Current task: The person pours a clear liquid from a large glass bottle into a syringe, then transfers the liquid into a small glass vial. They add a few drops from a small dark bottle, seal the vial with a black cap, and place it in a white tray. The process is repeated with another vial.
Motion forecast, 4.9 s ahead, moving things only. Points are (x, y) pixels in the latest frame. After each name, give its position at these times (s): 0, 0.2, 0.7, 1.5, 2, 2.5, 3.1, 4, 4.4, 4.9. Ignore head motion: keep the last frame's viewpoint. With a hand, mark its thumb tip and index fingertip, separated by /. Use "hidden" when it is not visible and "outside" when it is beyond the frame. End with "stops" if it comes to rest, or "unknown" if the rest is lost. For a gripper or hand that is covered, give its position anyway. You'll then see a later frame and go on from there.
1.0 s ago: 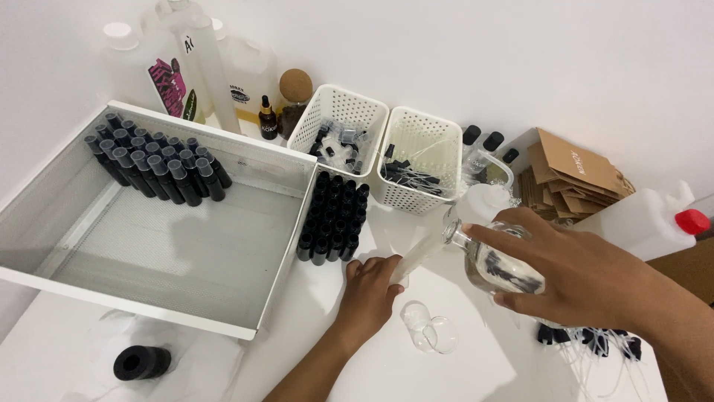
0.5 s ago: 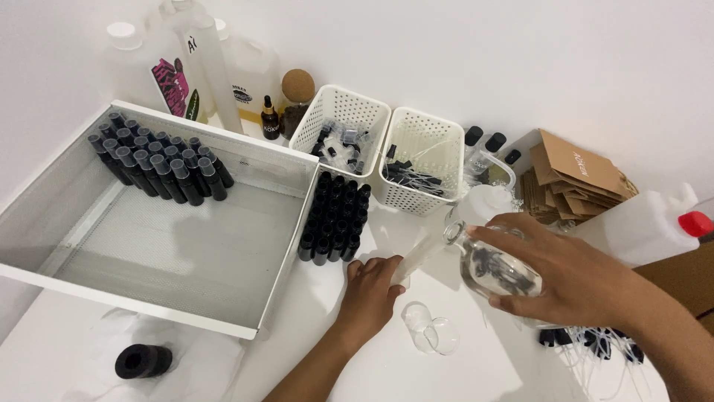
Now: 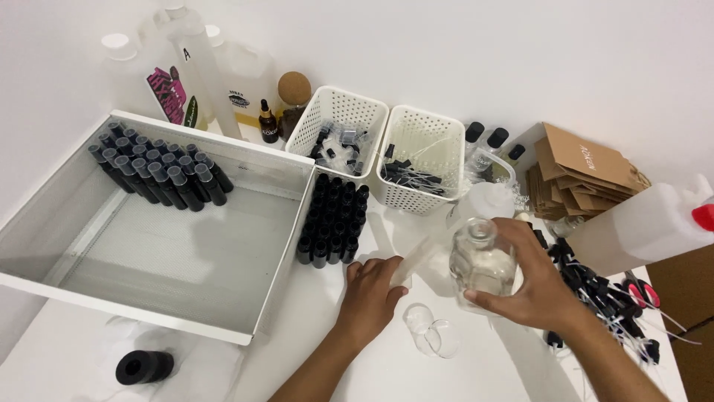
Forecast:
clear glass bottle: (482, 266) (469, 269) (468, 275) stops
translucent plastic squeeze bottle with curved spout: (482, 207) (482, 207) (482, 207) (482, 212) (619, 244) (547, 332) (537, 334) (544, 334) stops
right hand: (471, 296)/(488, 226) (457, 295)/(487, 234) (460, 297)/(496, 242) (466, 236)/(496, 191) (605, 258)/(655, 216) (534, 350)/(558, 287) (524, 343)/(546, 286) (533, 342)/(557, 287) stops

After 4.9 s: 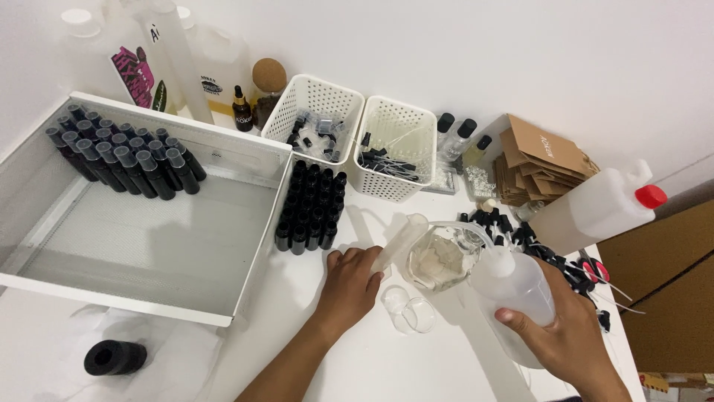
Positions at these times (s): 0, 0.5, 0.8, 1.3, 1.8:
translucent plastic squeeze bottle with curved spout: (513, 303) (510, 300) (509, 299) (564, 265) (485, 200)
right hand: (503, 309)/(522, 262) (499, 308)/(517, 257) (499, 309)/(520, 257) (540, 293)/(567, 247) (480, 213)/(506, 180)

